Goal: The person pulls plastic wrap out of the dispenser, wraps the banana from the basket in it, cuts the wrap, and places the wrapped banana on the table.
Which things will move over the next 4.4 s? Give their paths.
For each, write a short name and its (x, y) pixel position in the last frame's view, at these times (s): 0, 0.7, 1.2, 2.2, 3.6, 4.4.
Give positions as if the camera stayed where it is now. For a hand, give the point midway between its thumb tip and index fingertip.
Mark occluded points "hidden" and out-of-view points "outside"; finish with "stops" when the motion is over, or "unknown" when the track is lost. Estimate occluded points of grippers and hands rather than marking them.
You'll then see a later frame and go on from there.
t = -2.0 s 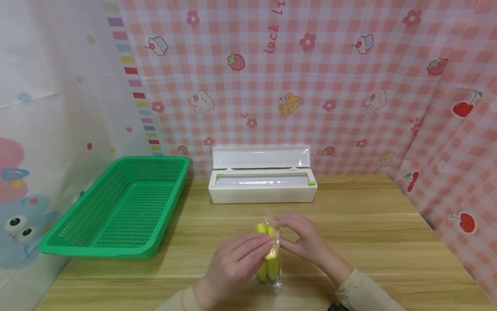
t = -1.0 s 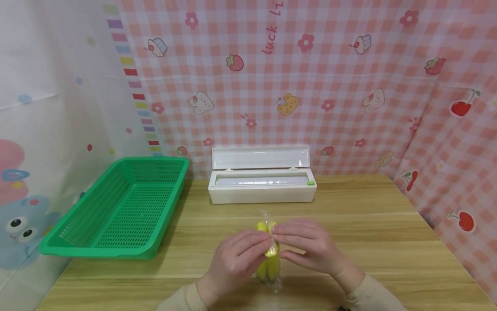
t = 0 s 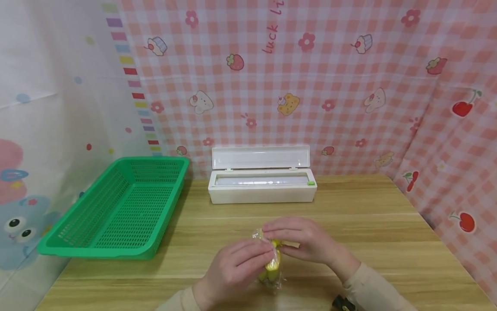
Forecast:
yellow bananas in plastic wrap: (271, 257) (269, 257) (269, 256) (273, 259) (270, 245) (271, 222)
left hand: (269, 252) (261, 237) (259, 234) (278, 250) (259, 237) (246, 222)
right hand: (268, 239) (269, 238) (271, 239) (272, 236) (273, 228) (278, 225)

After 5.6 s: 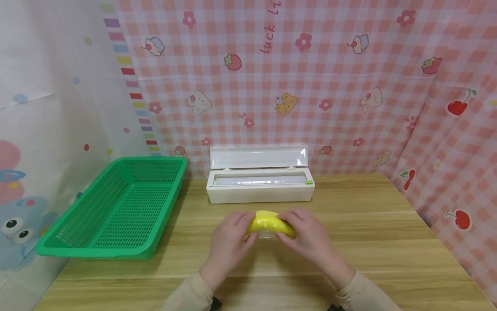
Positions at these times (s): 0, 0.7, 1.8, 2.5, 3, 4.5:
yellow bananas in plastic wrap: (269, 223) (269, 221) (257, 221) (261, 231) (266, 236) (272, 244)
left hand: (255, 221) (258, 218) (252, 215) (254, 221) (259, 222) (268, 224)
right hand: (275, 223) (271, 222) (280, 211) (280, 210) (276, 215) (272, 222)

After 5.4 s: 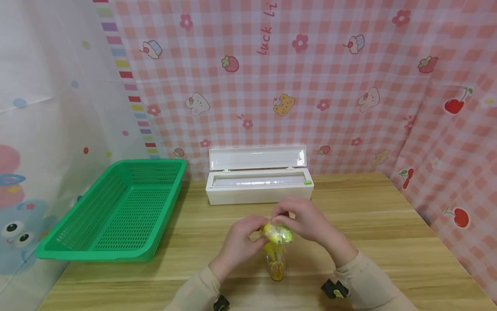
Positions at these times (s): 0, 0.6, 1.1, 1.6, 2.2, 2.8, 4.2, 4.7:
right hand: (271, 218) (285, 216) (283, 238) (277, 237) (272, 233) stops

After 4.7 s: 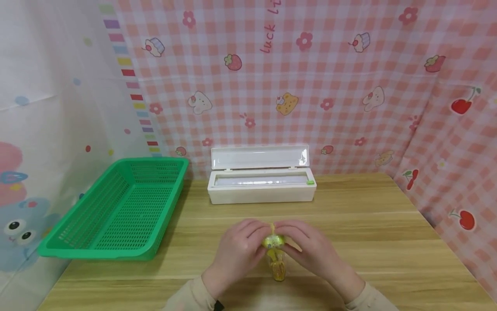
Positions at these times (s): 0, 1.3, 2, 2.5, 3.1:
yellow bananas in plastic wrap: (275, 250) (274, 222) (275, 215) (273, 212) (272, 218)
left hand: (266, 230) (256, 213) (254, 216) (251, 215) (247, 225)
right hand: (275, 234) (283, 224) (292, 220) (293, 215) (291, 221)

